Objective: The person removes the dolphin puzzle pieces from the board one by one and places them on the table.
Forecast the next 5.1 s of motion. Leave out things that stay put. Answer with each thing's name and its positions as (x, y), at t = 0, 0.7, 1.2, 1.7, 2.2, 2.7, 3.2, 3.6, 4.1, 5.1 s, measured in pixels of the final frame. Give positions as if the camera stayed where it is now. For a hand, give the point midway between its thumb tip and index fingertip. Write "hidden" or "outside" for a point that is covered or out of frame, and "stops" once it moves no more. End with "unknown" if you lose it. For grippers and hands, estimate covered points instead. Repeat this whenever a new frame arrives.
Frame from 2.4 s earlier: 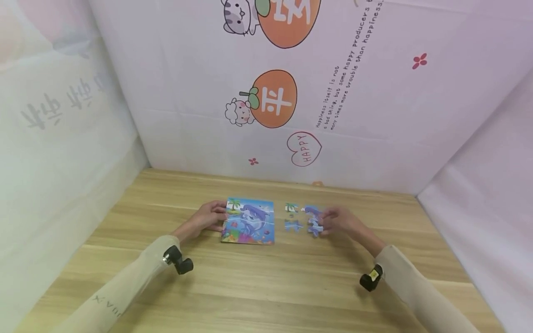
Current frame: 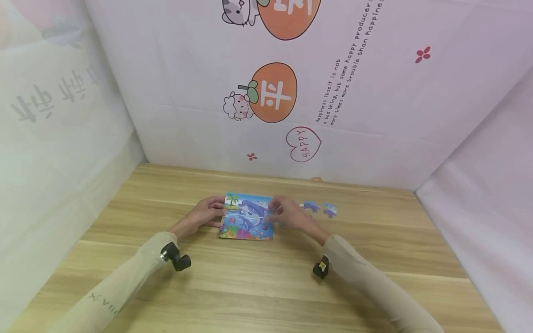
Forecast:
blue jigsaw piece with dolphin's body: (263, 218) (263, 218) (262, 216) (260, 215) (259, 214) (274, 202) (311, 208) (329, 218) (331, 225) (330, 227)
right hand: (272, 214) (266, 219) (264, 219) (263, 221) (265, 221) (278, 202) (320, 205) (340, 217) (343, 225) (343, 226)

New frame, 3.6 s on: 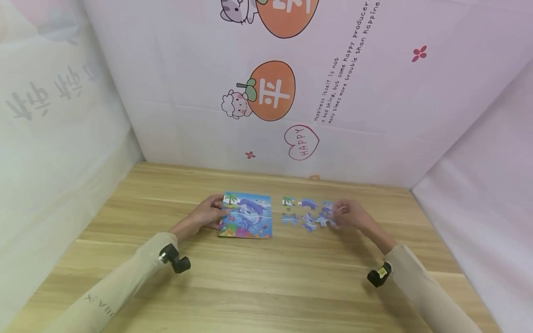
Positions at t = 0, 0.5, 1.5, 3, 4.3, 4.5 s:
right hand: (338, 215) (341, 222) (341, 224) (268, 218) (233, 221) (232, 220)

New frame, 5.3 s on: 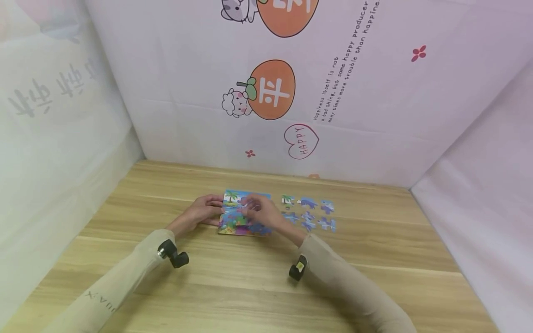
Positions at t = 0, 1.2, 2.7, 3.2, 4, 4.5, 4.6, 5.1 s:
jigsaw piece with green and orange coral: (237, 216) (290, 235) stops
right hand: (247, 210) (298, 231) (268, 216) (250, 224) stops

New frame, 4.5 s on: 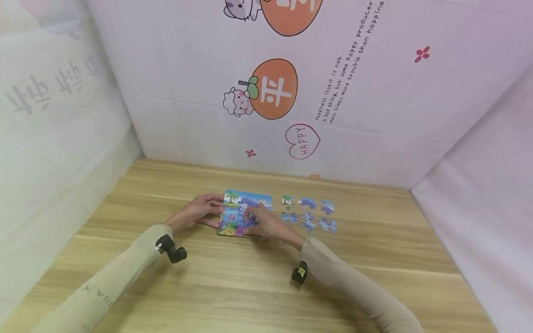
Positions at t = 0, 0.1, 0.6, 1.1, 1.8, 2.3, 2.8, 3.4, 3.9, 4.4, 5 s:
jigsaw piece with pink coral: (243, 226) (244, 227) (243, 227) (261, 226) (300, 230) (311, 239) (311, 240) stops
right hand: (250, 228) (250, 227) (250, 225) (270, 221) (310, 223) (322, 234) (322, 238) (322, 235) (296, 224) (268, 222) (262, 228)

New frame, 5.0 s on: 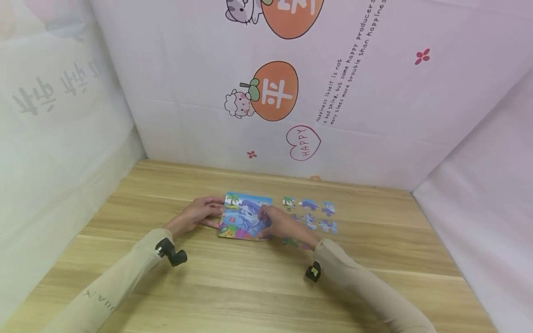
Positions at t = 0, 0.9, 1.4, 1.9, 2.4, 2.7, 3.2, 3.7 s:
blue corner jigsaw piece with small fish: (261, 230) (260, 230) (275, 235) (303, 234) (331, 241) (334, 245) stops
right hand: (263, 229) (266, 220) (284, 224) (310, 225) (337, 232) (340, 237) stops

